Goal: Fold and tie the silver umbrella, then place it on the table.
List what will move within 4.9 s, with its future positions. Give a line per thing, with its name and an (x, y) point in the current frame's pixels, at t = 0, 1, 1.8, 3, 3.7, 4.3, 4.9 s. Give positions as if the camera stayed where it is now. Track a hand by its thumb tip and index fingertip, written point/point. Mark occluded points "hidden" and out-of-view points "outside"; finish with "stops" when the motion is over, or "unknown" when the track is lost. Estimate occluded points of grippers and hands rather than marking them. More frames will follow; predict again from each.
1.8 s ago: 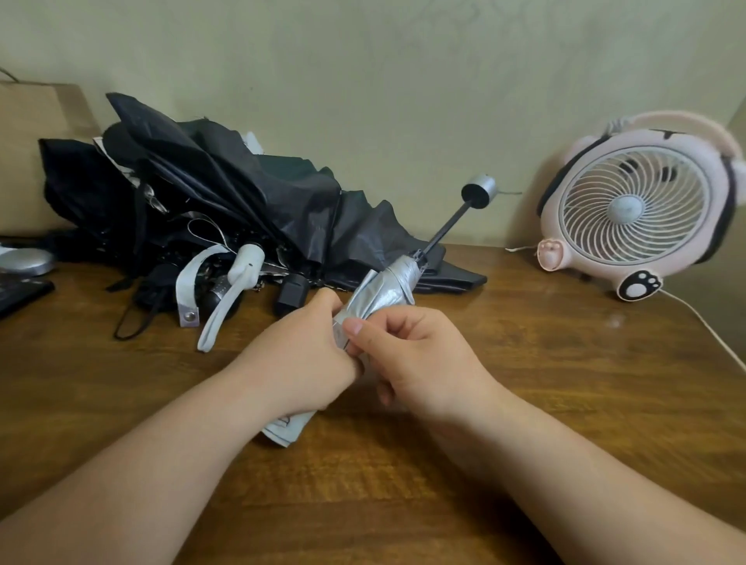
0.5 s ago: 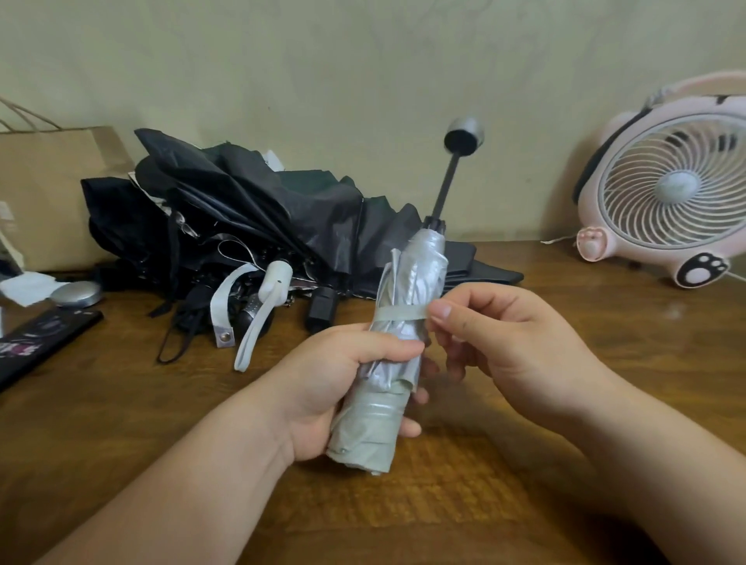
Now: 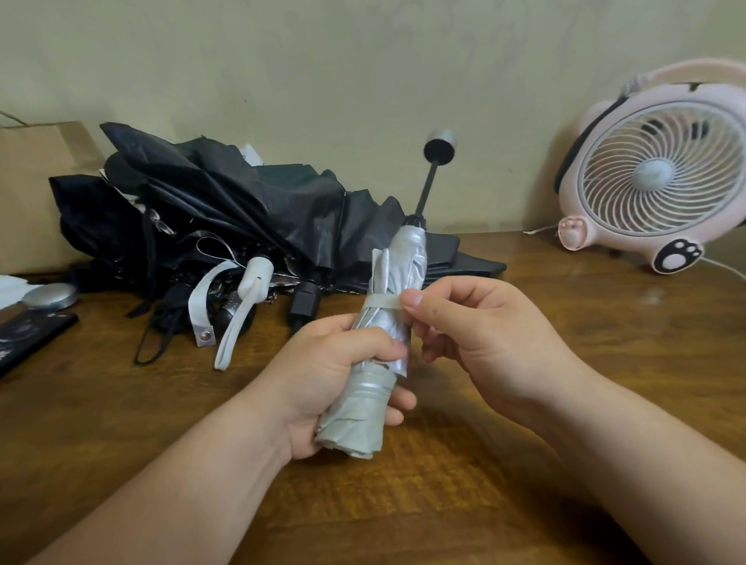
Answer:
silver folding umbrella: (384, 317) (382, 323) (394, 345) (403, 303) (386, 311) (339, 249) (296, 283)
left hand: (410, 354)/(411, 338) (396, 353)/(404, 356) (427, 319)/(440, 362) (440, 323)/(432, 294) (428, 314)/(422, 320) (302, 228)/(330, 237) (253, 234)/(288, 239)
right hand: (403, 296)/(412, 325) (399, 315)/(416, 338) (406, 292)/(389, 354) (504, 50)/(521, 85) (423, 189)/(437, 183) (406, 245)/(426, 281) (355, 324)/(369, 327)

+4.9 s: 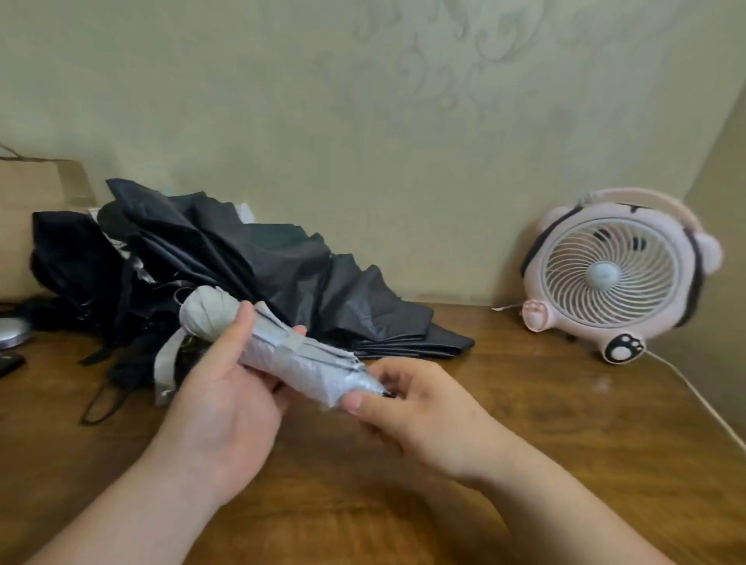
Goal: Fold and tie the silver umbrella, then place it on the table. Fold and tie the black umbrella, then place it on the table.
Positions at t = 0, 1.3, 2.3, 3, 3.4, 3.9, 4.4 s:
silver folding umbrella: (291, 359) (489, 325) (487, 332) stops
black folding umbrella: (297, 282) (297, 282) (326, 288) (481, 128) (403, 267) (408, 184) (384, 335)
left hand: (255, 304)/(285, 307) (329, 378)/(319, 359) (305, 367)/(310, 359) (315, 369)/(319, 379) (313, 368)/(319, 374) (283, 330)/(273, 308) (309, 314)/(339, 316)
right hand: (342, 402)/(355, 404) (480, 360)/(480, 361) (339, 364)/(357, 358) (455, 261)/(431, 273) (467, 296)/(451, 325) (504, 245)/(513, 249) (497, 314)/(497, 299)

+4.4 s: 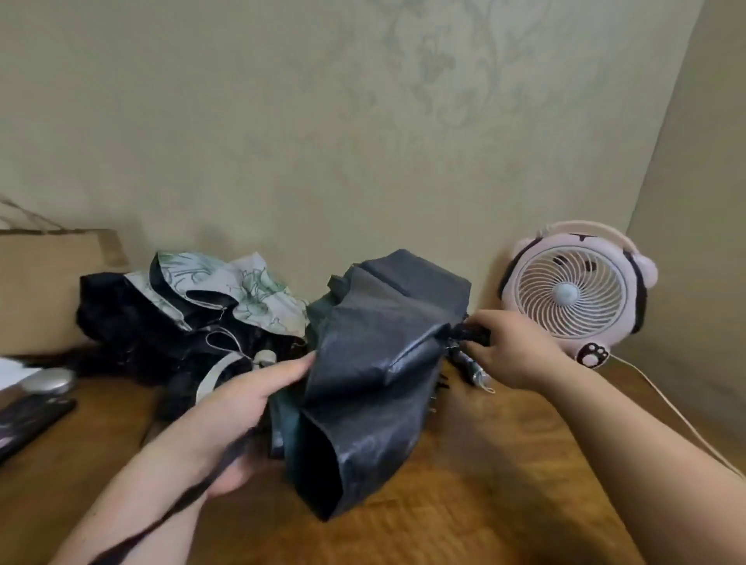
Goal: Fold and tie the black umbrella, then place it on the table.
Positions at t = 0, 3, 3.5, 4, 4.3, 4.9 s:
black folding umbrella: (373, 367) (421, 483) (424, 427) (368, 435) (379, 432) (359, 423)
left hand: (312, 355)/(335, 355) (512, 442)/(507, 416) (446, 344)/(422, 294) (373, 333)/(349, 273) (354, 319)/(343, 286) (326, 357)/(320, 270)
right hand: (462, 343)/(461, 330) (494, 472)/(488, 450) (432, 298)/(449, 296) (366, 289)/(381, 286) (383, 277)/(392, 276) (375, 286)/(368, 259)

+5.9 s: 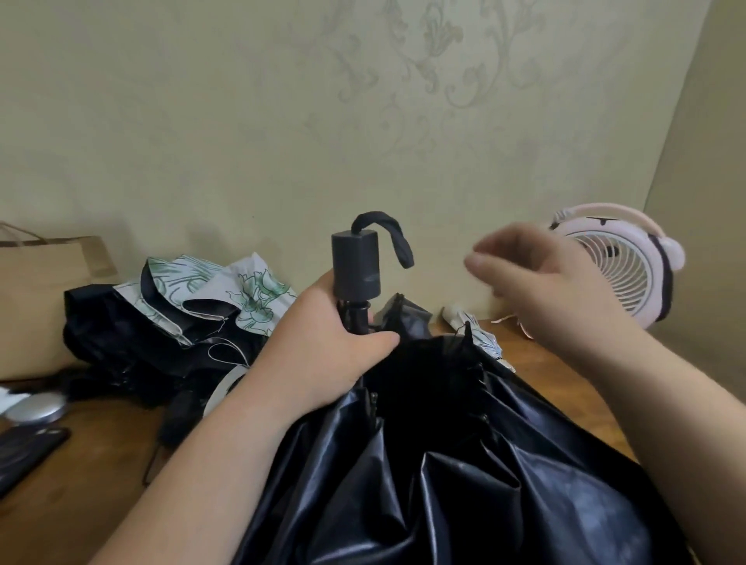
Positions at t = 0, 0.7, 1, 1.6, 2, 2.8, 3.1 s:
black folding umbrella: (425, 454) (407, 452) (401, 450) (393, 452) (397, 459) (397, 475) (421, 472)
left hand: (394, 332)/(376, 291) (400, 343)/(361, 278) (395, 350)/(357, 266) (388, 320)/(368, 275) (380, 316)/(371, 286) (357, 292)/(343, 286) (377, 285)/(345, 276)
right hand: (464, 254)/(469, 252) (423, 315)/(423, 319) (405, 300)/(391, 303) (421, 259)/(400, 285) (402, 315)/(403, 321) (420, 426)/(410, 340) (396, 391)/(457, 299)

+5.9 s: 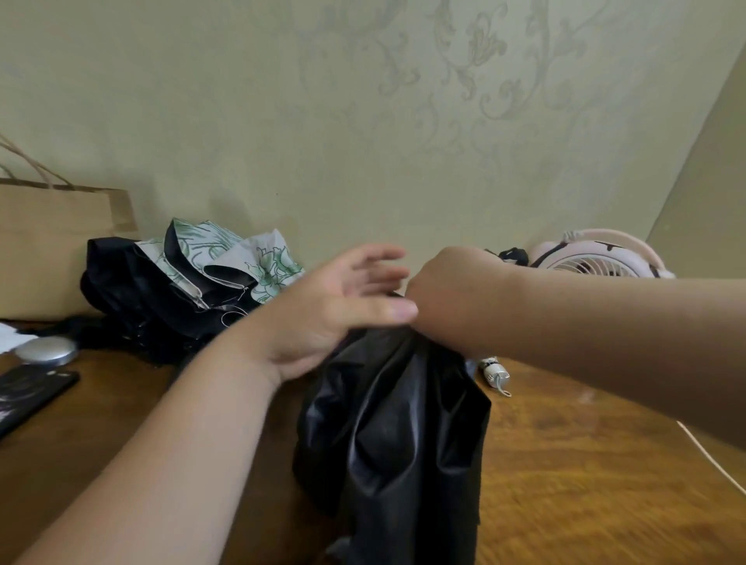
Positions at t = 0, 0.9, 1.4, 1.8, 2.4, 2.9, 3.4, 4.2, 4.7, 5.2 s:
black folding umbrella: (396, 425) (428, 399) (424, 399) (418, 378) (469, 256) (391, 394) (387, 411) (404, 436) stops
left hand: (412, 327)/(407, 264) (443, 286)/(409, 268) (441, 330)/(431, 339) (408, 282)/(376, 335) (411, 188)/(374, 284) unknown
right hand: (433, 317)/(446, 321) (517, 453)/(525, 438) (485, 394)/(461, 420) (466, 342)/(470, 409) (498, 298)/(511, 283) (443, 408)/(446, 388) (457, 432)/(436, 380) (473, 438)/(440, 403) (451, 434)/(435, 400) (413, 385)/(414, 358)

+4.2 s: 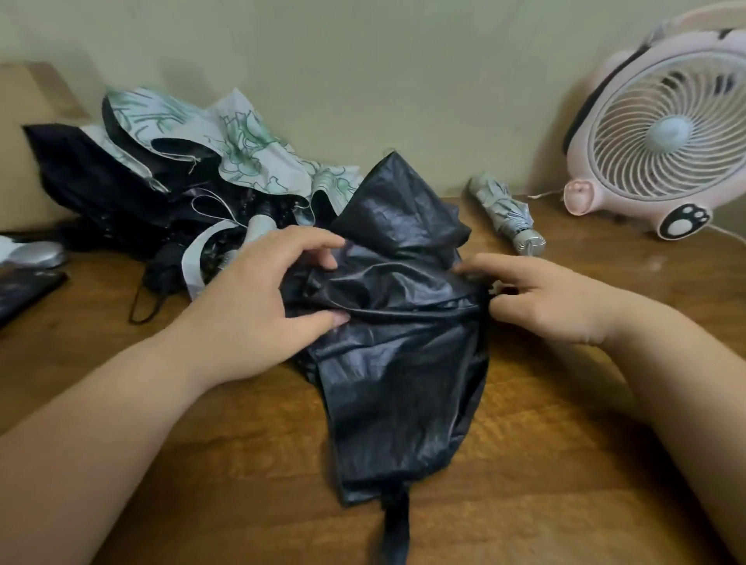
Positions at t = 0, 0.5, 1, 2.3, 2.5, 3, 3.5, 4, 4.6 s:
black folding umbrella: (390, 309) (386, 310) (396, 311) (412, 326) (424, 324) (430, 330) (405, 334) (405, 336) (411, 332)
left hand: (346, 315)/(347, 251) (309, 303)/(325, 307) (389, 358)/(381, 267) (414, 479)/(375, 459) (427, 477)/(378, 401) (379, 455)/(350, 385) (398, 480)/(380, 399) (395, 475)/(377, 406) (393, 480)/(375, 416)
right hand: (482, 307)/(443, 273) (452, 305)/(438, 270) (403, 252)/(411, 224) (497, 390)/(470, 323) (488, 411)/(461, 338) (541, 438)/(524, 357) (488, 417)/(494, 348) (488, 439)/(490, 369) (511, 418)/(512, 355)

